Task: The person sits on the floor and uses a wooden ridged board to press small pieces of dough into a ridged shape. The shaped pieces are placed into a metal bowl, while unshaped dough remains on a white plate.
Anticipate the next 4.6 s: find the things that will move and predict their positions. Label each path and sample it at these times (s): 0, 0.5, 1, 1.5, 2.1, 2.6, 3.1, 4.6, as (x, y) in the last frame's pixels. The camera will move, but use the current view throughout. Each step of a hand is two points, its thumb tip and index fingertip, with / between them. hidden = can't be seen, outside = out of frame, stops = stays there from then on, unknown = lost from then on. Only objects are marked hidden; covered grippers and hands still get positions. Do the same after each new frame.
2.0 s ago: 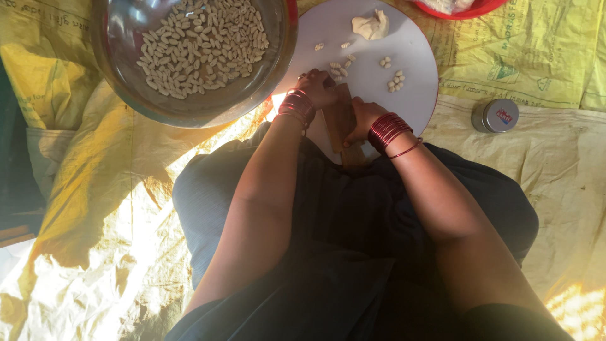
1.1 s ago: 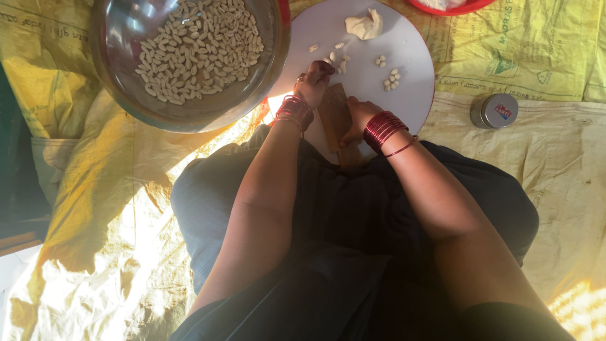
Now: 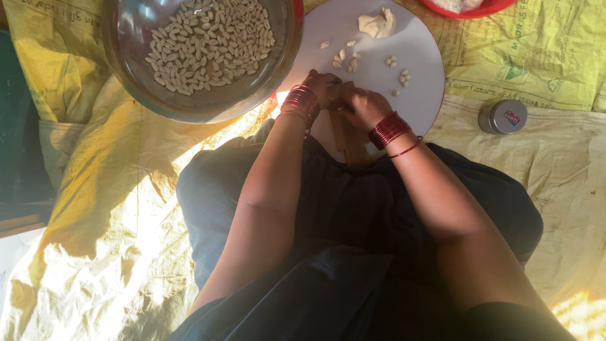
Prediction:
left hand: (338, 105)/(339, 80) (338, 111)/(338, 81) (347, 100)/(336, 81) (347, 107)/(335, 81) (334, 96)/(337, 80) (345, 89)/(336, 79) (338, 71)/(332, 73) (348, 107)/(332, 81)
right hand: (343, 111)/(345, 99) (344, 113)/(351, 102) (356, 110)/(357, 103) (361, 117)/(352, 107) (360, 115)/(358, 110) (355, 128)/(351, 126) (354, 131)/(351, 130) (355, 138)/(366, 115)

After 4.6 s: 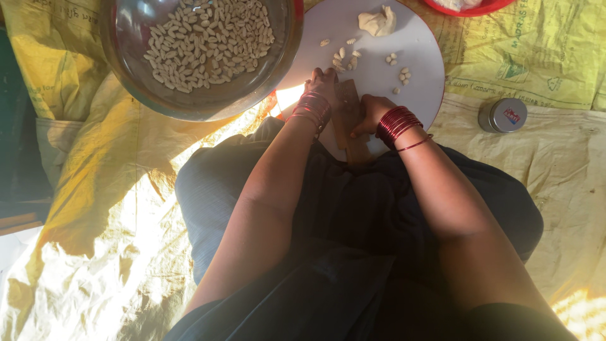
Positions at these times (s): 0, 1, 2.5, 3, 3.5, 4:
small dough piece: (397, 90) (397, 90) (397, 90) (378, 94) (360, 97) (344, 100)
left hand: (347, 106)/(332, 79) (339, 86)/(329, 81) (345, 89)/(331, 80) (332, 95)/(332, 78) (334, 101)/(335, 77) (342, 86)/(334, 75)
right hand: (354, 137)/(365, 114) (352, 138)/(364, 116) (350, 125)/(360, 87) (352, 137)/(364, 97) (351, 136)/(362, 99) (351, 137)/(361, 105)

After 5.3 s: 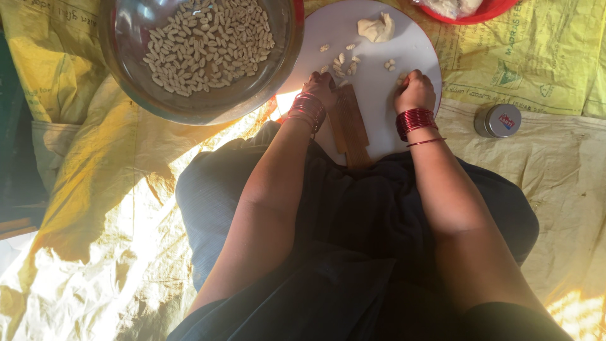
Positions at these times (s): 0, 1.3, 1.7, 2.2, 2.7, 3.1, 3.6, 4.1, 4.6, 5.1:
left hand: (339, 93)/(330, 85) (345, 110)/(331, 82) (339, 97)/(334, 79) (342, 81)/(333, 77) (335, 74)/(329, 80) (334, 83)/(327, 81) (334, 91)/(330, 82) (340, 92)/(331, 82) (344, 112)/(330, 81) (335, 100)/(333, 79)
right hand: (402, 89)/(406, 83) (352, 138)/(363, 111) (351, 137)/(363, 110) (350, 138)/(362, 114) (348, 139)/(361, 114) (364, 108)/(375, 101) (390, 94)/(390, 90) (347, 117)/(351, 94) (356, 138)/(364, 114) (354, 137)/(365, 115)

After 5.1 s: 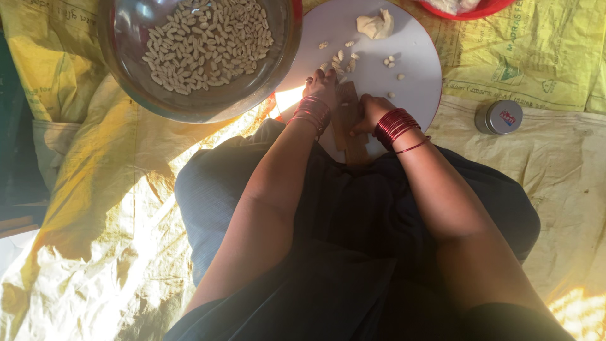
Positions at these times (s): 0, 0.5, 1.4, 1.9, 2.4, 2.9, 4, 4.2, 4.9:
small dough piece: (391, 95) (391, 95) (391, 95) (391, 95) (367, 104) (345, 114) (344, 96) (343, 96) hidden
left hand: (334, 98)/(332, 77) (342, 93)/(330, 79) (339, 90)/(337, 63) (336, 92)/(332, 79) (338, 93)/(333, 78) (343, 95)/(334, 80) (343, 86)/(336, 74) (345, 93)/(332, 80) (338, 86)/(331, 81)
right hand: (353, 135)/(364, 113) (353, 136)/(364, 115) (354, 136)/(365, 116) (399, 91)/(404, 87) (377, 97)/(376, 94) (348, 126)/(355, 96) (350, 137)/(361, 106) (350, 137)/(361, 105) (385, 90)/(392, 81)

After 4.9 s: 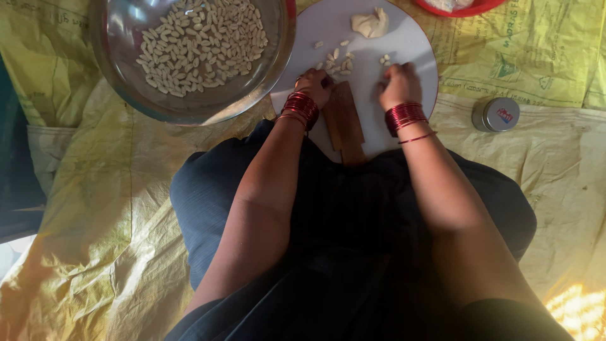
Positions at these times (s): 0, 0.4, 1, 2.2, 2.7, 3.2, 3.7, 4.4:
small dough piece: hidden hidden (340, 109) (337, 91) hidden hidden hidden hidden
left hand: (332, 85)/(325, 80) (334, 87)/(327, 84) (339, 84)/(328, 76) (338, 81)/(327, 75) (331, 73)/(325, 73) (330, 89)/(326, 79) (331, 89)/(327, 76) (345, 101)/(326, 77)
right hand: (379, 87)/(387, 78) (381, 85)/(380, 84) (345, 120)/(352, 88) (347, 136)/(357, 106) (347, 136)/(358, 107) (387, 81)/(381, 54) (385, 83)/(379, 80) (351, 138)/(352, 104)

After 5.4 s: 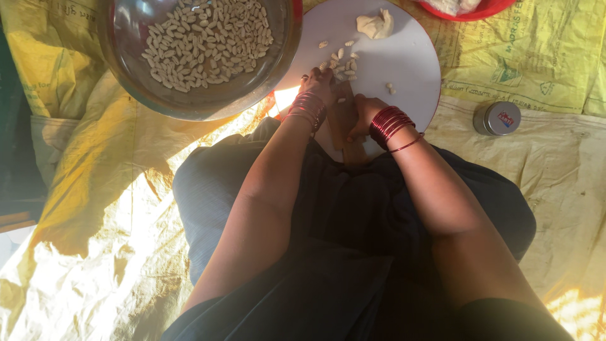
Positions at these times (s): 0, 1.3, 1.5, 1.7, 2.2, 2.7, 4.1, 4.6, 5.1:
small dough piece: (389, 85) (387, 84) (376, 91) (363, 99) (339, 114) hidden hidden hidden hidden
small dough piece: (391, 91) (391, 91) (391, 91) (391, 91) (391, 91) (391, 91) (391, 91) (365, 101) (341, 110)
left hand: (342, 97)/(330, 78) (333, 85)/(326, 78) (332, 88)/(327, 79) (337, 88)/(327, 77) (349, 109)/(327, 81) (330, 104)/(329, 76) (332, 83)/(326, 77) (334, 83)/(327, 76) (344, 88)/(327, 82)
right hand: (351, 142)/(358, 105) (385, 89)/(393, 83) (379, 87)/(380, 82) (345, 108)/(351, 100) (351, 142)/(352, 109) (350, 141)/(355, 108) (403, 93)/(408, 86) (366, 101)/(365, 99) (344, 115)/(344, 97)

